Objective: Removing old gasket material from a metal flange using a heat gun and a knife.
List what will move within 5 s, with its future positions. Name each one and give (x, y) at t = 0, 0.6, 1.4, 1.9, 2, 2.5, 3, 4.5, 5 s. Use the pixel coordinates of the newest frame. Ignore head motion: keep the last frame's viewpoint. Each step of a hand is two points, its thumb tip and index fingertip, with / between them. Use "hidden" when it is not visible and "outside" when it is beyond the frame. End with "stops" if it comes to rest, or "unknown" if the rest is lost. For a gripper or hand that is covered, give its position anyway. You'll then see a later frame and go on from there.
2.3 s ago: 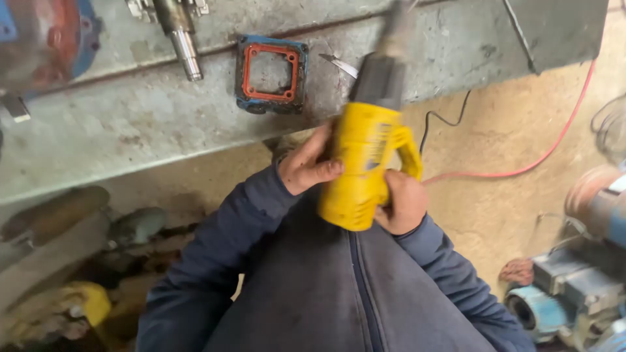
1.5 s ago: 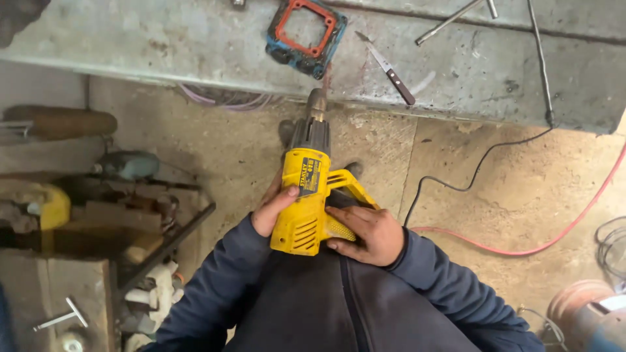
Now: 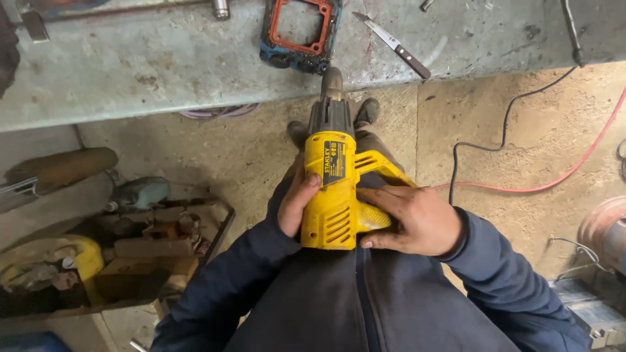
yellow Stanley heat gun: (332, 176) (332, 171) (357, 167) (363, 173) (362, 171) (363, 172) (362, 173) (357, 176) (356, 178)
knife with dark wooden handle: (393, 45) (376, 66) (373, 34) (367, 32) (362, 36) (355, 40) (359, 30) (358, 41) (356, 52)
left hand: (318, 179)/(327, 151) (318, 179)/(325, 151) (341, 182)/(334, 149) (347, 189)/(339, 152) (346, 187)/(340, 150) (348, 188)/(340, 151) (346, 188)/(338, 152) (344, 195)/(334, 158) (344, 197)/(333, 160)
right hand: (366, 250)/(359, 194) (405, 104)/(414, 102) (368, 52)/(370, 53) (354, 55)/(340, 42) (351, 59)/(340, 50) (344, 65)/(330, 55) (345, 60)/(329, 51) (345, 64)/(325, 54) (343, 73)/(327, 63)

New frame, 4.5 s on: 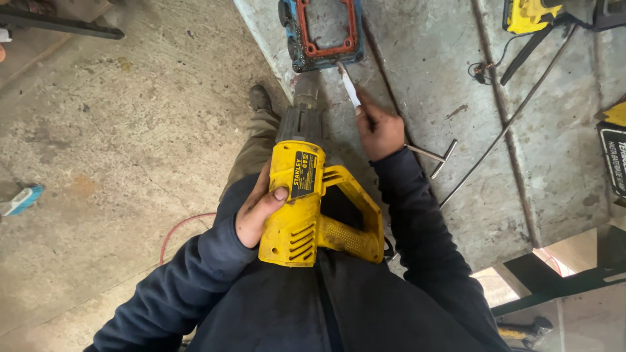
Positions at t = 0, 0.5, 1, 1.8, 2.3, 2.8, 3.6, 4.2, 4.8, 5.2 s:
knife with dark wooden handle: (353, 98) (345, 100) (359, 102) (365, 96) (365, 100) (380, 90) (371, 96) (348, 96) (352, 92) (371, 88)
right hand: (360, 110)/(359, 88) (351, 112)/(351, 93) (365, 116)/(362, 99) (372, 106)/(370, 89) (372, 112)/(370, 95) (384, 97)/(383, 82) (378, 110)/(376, 92) (360, 116)/(357, 93) (363, 112)/(363, 90) (376, 103)/(377, 81)

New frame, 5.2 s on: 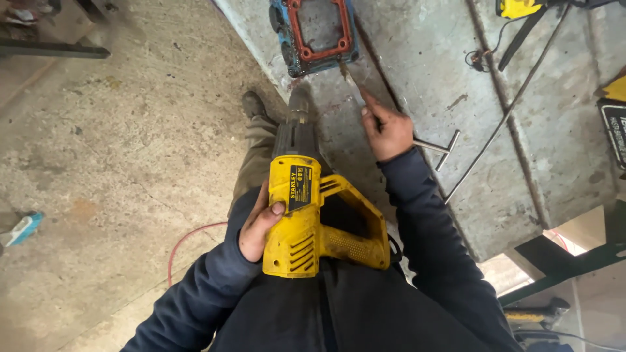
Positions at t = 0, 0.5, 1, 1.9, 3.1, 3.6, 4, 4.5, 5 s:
yellow Stanley heat gun: (296, 201) (294, 200) (294, 200) (337, 206) (357, 230) (343, 221) (338, 218) (325, 215) (326, 212)
knife with dark wooden handle: (358, 96) (356, 102) (357, 98) (453, 192) (397, 264) (412, 242) (407, 141) (399, 106) (386, 111)
left hand: (278, 206)/(289, 169) (276, 207)/(288, 170) (277, 206)/(290, 172) (327, 206)/(340, 181) (358, 231)/(357, 218) (337, 219)/(343, 208) (328, 224)/(335, 183) (311, 215)/(326, 187) (310, 212)/(326, 186)
right hand: (364, 110)/(363, 89) (362, 118)/(362, 100) (366, 109)/(365, 95) (441, 212)/(448, 197) (395, 263)/(400, 263) (406, 253)/(411, 244) (407, 164)/(415, 155) (405, 110)/(408, 113) (389, 118)/(392, 118)

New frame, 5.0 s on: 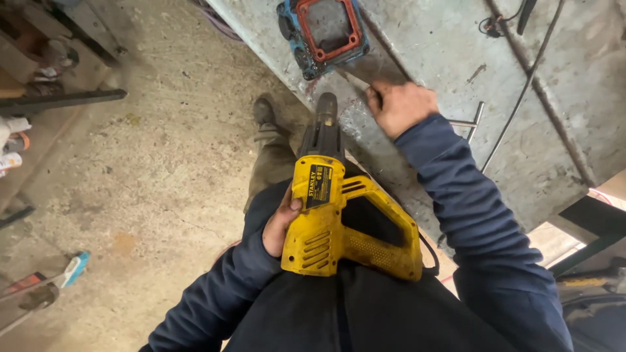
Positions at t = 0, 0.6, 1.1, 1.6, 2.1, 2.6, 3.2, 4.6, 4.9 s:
knife with dark wooden handle: (366, 86) (371, 85) (367, 88) (360, 86) (358, 98) (345, 105) (346, 111) (378, 95) (378, 92)
left hand: (298, 203)/(317, 176) (295, 203)/(319, 176) (297, 205)/(315, 173) (300, 205)/(318, 175) (302, 203)/(314, 174) (308, 204)/(316, 170) (312, 207)/(316, 173) (302, 205)/(314, 174) (302, 208)/(316, 176)
right hand: (369, 93)/(376, 91) (374, 91)/(380, 93) (374, 93)/(382, 98) (371, 98)/(374, 94) (356, 109)/(360, 105) (349, 116)/(350, 112) (333, 128)/(343, 116) (381, 105)/(385, 106) (380, 101)/(383, 104)

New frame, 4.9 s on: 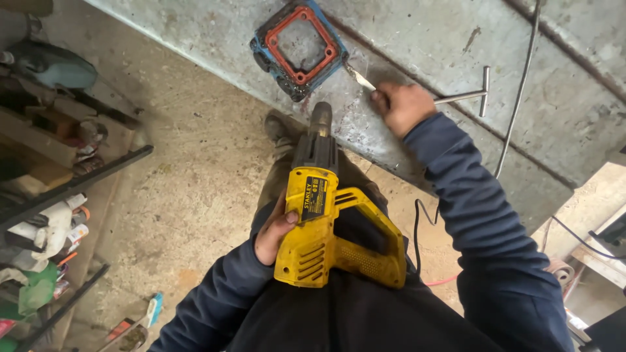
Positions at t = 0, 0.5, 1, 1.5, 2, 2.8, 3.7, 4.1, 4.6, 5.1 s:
yellow Stanley heat gun: (312, 212) (311, 214) (310, 215) (308, 215) (305, 215) (306, 215) (299, 219) (304, 217) (308, 213) (307, 213)
knife with dark wooden handle: (370, 86) (353, 102) (359, 94) (342, 107) (347, 104) (350, 113) (358, 120) (357, 114) (355, 117) (347, 120)
left hand: (295, 218)/(312, 183) (289, 217)/(313, 190) (289, 217)/(311, 189) (286, 219)/(309, 190) (283, 220)/(306, 195) (286, 221)/(308, 198) (277, 223)/(295, 199) (283, 222)/(305, 200) (288, 216)/(311, 190) (288, 215)/(311, 194)
right hand: (373, 96)/(378, 98) (355, 110)/(360, 110) (361, 101)/(367, 102) (344, 116)/(349, 115) (351, 112)/(355, 112) (352, 120)/(358, 121) (362, 129)/(365, 132) (362, 124)/(365, 123) (359, 126)/(361, 124) (353, 132)/(355, 124)

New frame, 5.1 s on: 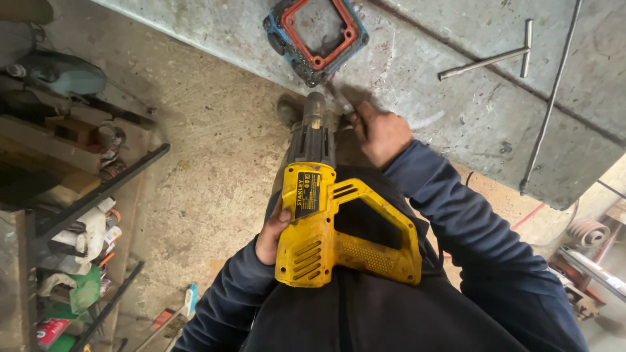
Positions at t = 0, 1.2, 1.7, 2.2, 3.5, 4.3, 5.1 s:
yellow Stanley heat gun: (309, 209) (324, 212) (265, 208) (299, 211) (325, 203) (310, 199) (305, 205)
knife with dark wooden handle: (346, 108) (536, 189) (531, 213) (528, 209) (512, 172) (357, 104) (353, 115)
left hand: (288, 214)/(313, 189) (300, 219)/(318, 207) (245, 264)/(269, 254) (260, 298)/(279, 278) (304, 207)/(327, 183) (290, 201)/(311, 174) (283, 211)/(302, 183)
right hand: (353, 121)/(356, 111) (535, 201)/(523, 183) (527, 219)/(527, 211) (523, 213)/(525, 206) (501, 177)/(507, 161) (364, 121)/(359, 96) (358, 134)/(355, 110)

